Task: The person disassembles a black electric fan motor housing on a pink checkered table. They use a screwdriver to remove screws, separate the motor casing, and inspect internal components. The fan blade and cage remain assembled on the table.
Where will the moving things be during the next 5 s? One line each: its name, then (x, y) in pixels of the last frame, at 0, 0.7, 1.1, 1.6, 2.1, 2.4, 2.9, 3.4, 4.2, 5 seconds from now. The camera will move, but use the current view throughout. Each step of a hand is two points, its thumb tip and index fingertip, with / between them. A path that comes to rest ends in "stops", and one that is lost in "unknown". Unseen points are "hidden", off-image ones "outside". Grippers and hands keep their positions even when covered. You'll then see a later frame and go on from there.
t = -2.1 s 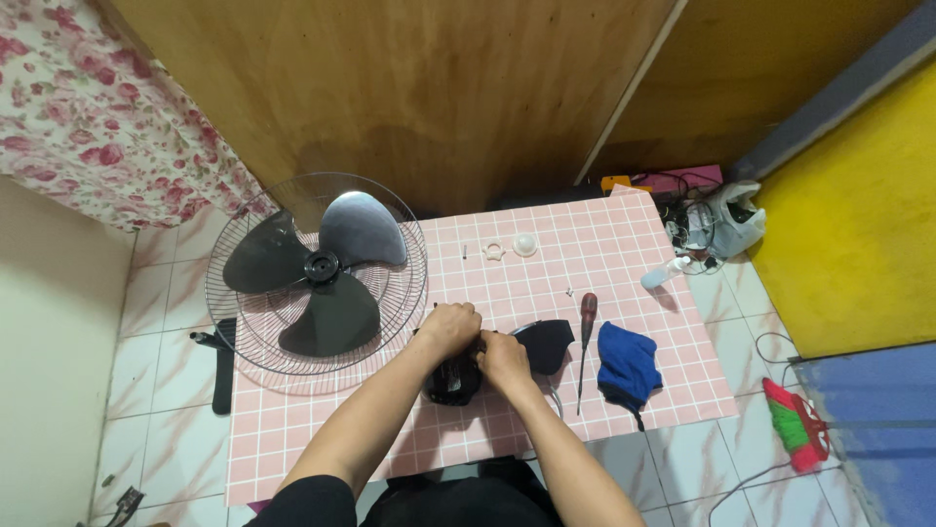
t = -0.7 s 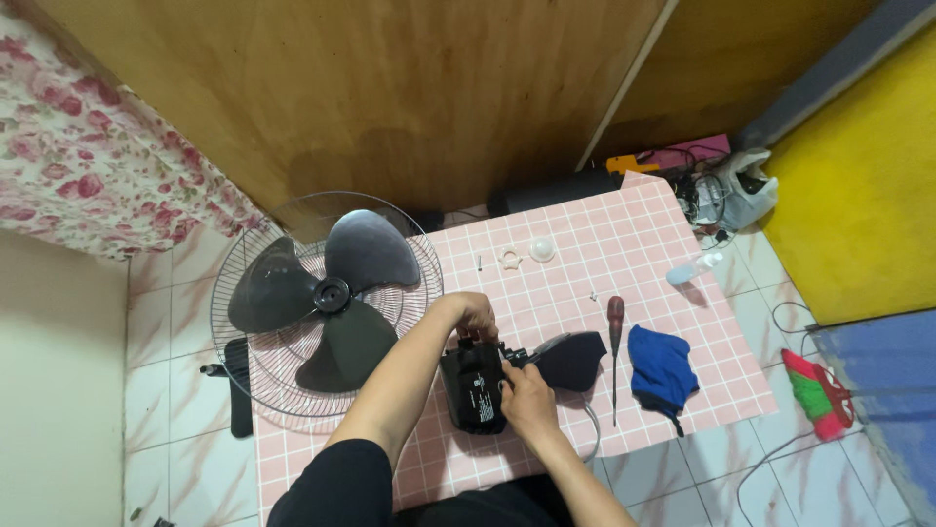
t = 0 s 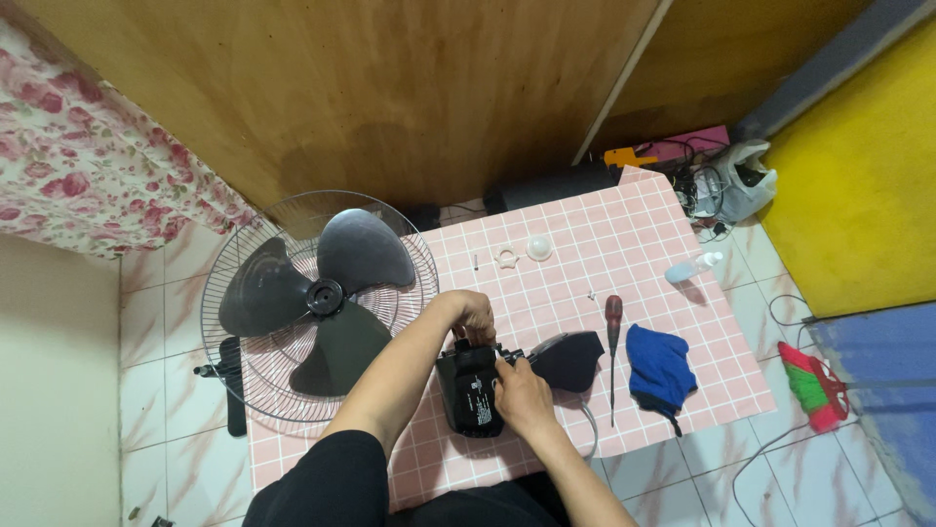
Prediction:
black fan motor housing: (471, 394) (473, 390) (474, 395) (466, 395) (456, 406) (448, 416) (447, 417) (447, 418) (452, 411) (455, 418)
small scissors: hidden (500, 349) (501, 349) (503, 348) (493, 357) (473, 376) (469, 378) hidden hidden hidden
left hand: (489, 343)/(491, 346) (489, 338)/(489, 344) (495, 339)/(493, 332) (495, 328)/(501, 343) (470, 337)/(484, 325) (452, 368)/(448, 348) (459, 361)/(456, 349) stops
right hand: (498, 381)/(498, 360) (504, 375)/(499, 359) (510, 379)/(507, 361) (494, 370)/(509, 351) (486, 372)/(496, 352) (474, 390)/(477, 365) (471, 397)/(471, 369) (465, 398)/(468, 370) (465, 392)/(469, 363) (472, 387)/(469, 359)

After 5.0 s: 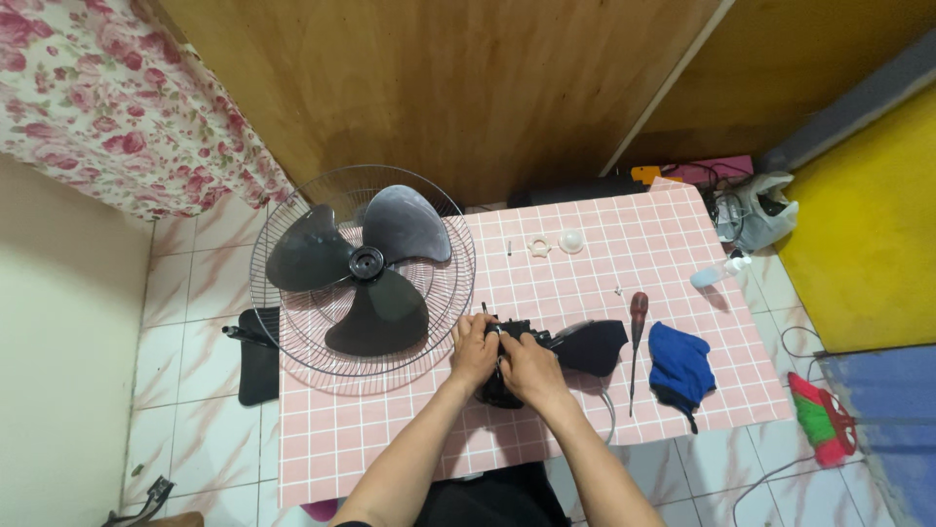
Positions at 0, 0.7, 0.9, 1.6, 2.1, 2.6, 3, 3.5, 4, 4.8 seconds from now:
black round perforated motor cover: (509, 328) (504, 331) (504, 330) (501, 333) (503, 334) (502, 325) (495, 314) (494, 307) (499, 303) (490, 296)
black fan motor housing: (496, 376) (486, 370) (484, 370) (485, 370) (490, 372) (497, 365) (497, 365) (497, 365) (497, 365) (521, 353)
small scissors: hidden hidden hidden hidden hidden (515, 340) (515, 344) (559, 307) (545, 292) hidden
left hand: (493, 334)/(493, 322) (489, 326)/(486, 324) (490, 326)/(485, 325) (491, 328)/(491, 329) (486, 334)/(492, 333) (491, 334)/(491, 324) (484, 320)/(484, 312) (481, 311)/(483, 300) (496, 299)/(497, 290) (533, 348)/(495, 319)
right hand: (504, 360)/(503, 333) (491, 366)/(496, 338) (491, 369)/(497, 337) (488, 369)/(495, 339) (502, 373)/(502, 343) (504, 353)/(522, 330) (504, 355)/(524, 334) (558, 321)/(566, 306) (555, 318)/(557, 302) (517, 288)/(508, 283)

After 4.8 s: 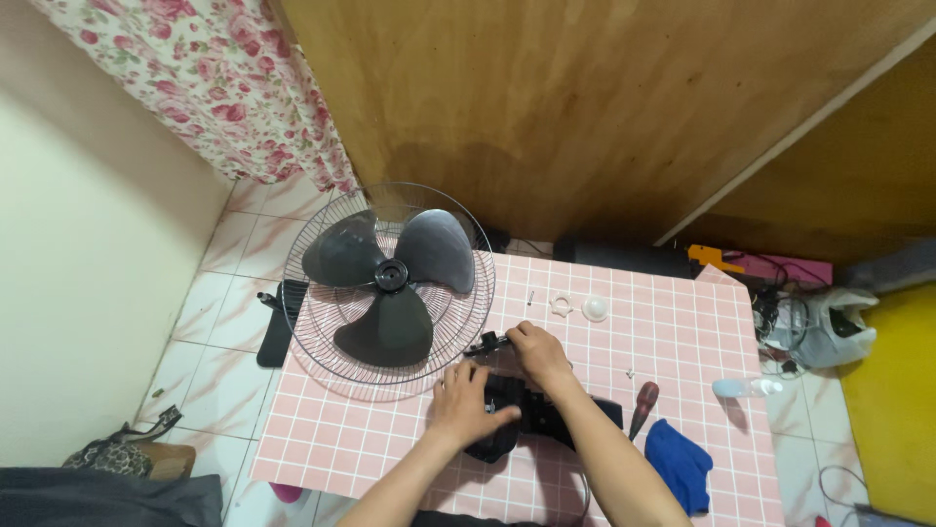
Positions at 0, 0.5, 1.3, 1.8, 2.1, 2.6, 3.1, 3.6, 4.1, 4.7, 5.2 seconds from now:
black round perforated motor cover: (488, 346) (525, 323) (567, 370) (626, 338) (633, 338) (630, 330) (653, 321) (653, 321) (644, 318) (666, 332) (673, 360)
left hand: (511, 414)/(483, 372) (524, 383)/(500, 355) (549, 379)/(540, 341) (592, 346)/(588, 321) (610, 351)/(603, 327) (611, 345)/(604, 323) (615, 348)/(611, 332) (632, 352)/(623, 336) (626, 328)/(609, 318) (655, 316)/(643, 309) (665, 360)/(654, 348)
right hand: (518, 345)/(510, 338) (547, 336)/(544, 330) (588, 393)/(595, 375) (646, 355)/(659, 346) (650, 351)/(661, 343) (645, 343)/(656, 334) (670, 353)/(680, 339) (661, 336)/(662, 339) (660, 329)/(669, 325) (687, 346)/(690, 333) (679, 359)/(677, 358)

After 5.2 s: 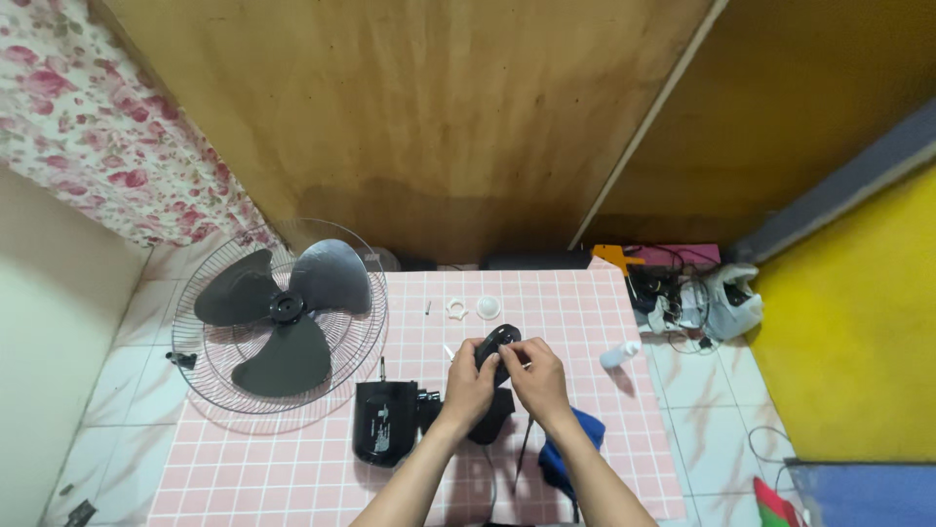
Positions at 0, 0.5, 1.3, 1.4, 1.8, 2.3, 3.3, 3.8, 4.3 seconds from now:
black round perforated motor cover: (497, 351) (484, 374) (501, 389) stops
left hand: (494, 354)/(487, 343) (482, 392)/(475, 375) (496, 411)/(496, 394) (498, 410)/(498, 394) (493, 410)/(494, 391) stops
right hand: (503, 351)/(505, 350) (492, 376)/(488, 379) (515, 384)/(506, 396) (517, 383)/(508, 392) (515, 383)/(512, 389) (513, 389)/(503, 392) (512, 391)/(512, 398) stops

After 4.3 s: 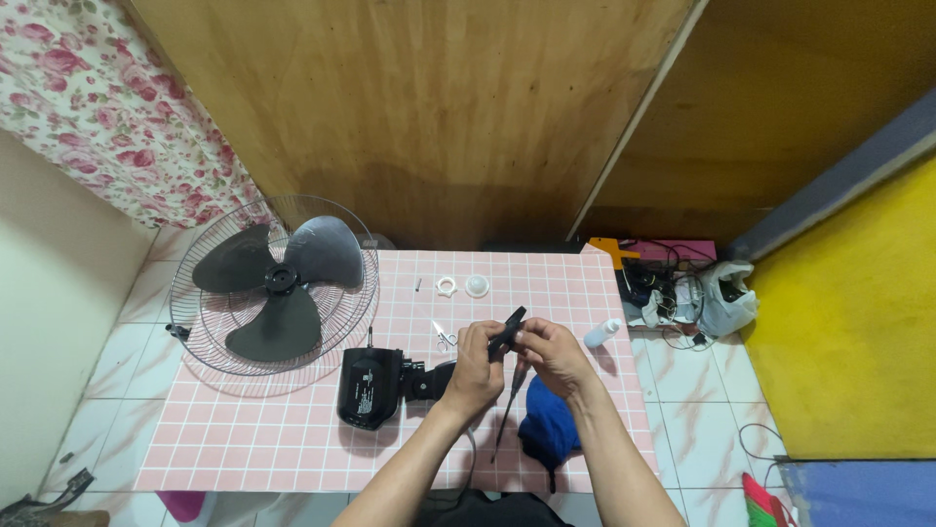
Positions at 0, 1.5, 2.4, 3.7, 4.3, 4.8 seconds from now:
black round perforated motor cover: (507, 331) (510, 328) (511, 330) (504, 312) stops
left hand: (495, 350)/(500, 330) (497, 349)/(503, 327) (496, 353)/(504, 329) (496, 331)/(499, 311) (494, 329)/(503, 304) (499, 338)/(510, 317)
right hand: (519, 334)/(517, 337) (521, 330)/(516, 337) (521, 335)/(514, 336) (516, 312)/(511, 315) (517, 313)/(516, 317) (523, 328)/(518, 327)

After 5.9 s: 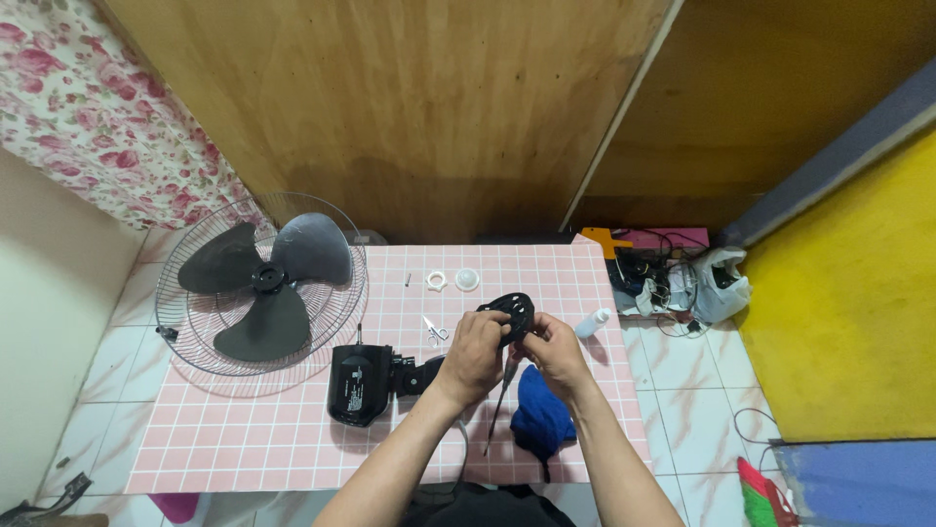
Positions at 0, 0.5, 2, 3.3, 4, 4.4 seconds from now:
black round perforated motor cover: (509, 318) (509, 313) (478, 305) (487, 314) (443, 321) (421, 314)
red-handled screwdriver: (505, 388) (505, 388) (505, 388) (505, 388) (510, 378) (536, 338)
left hand: (512, 344)/(505, 326) (495, 339)/(501, 320) (466, 304)/(456, 299) (481, 335)/(464, 312) (452, 346)/(420, 313) (430, 335)/(399, 300)
right hand: (516, 332)/(515, 327) (514, 324)/(510, 323) (510, 308)/(506, 302) (491, 337)/(499, 335) (506, 360)/(533, 351) (549, 324)/(550, 325)

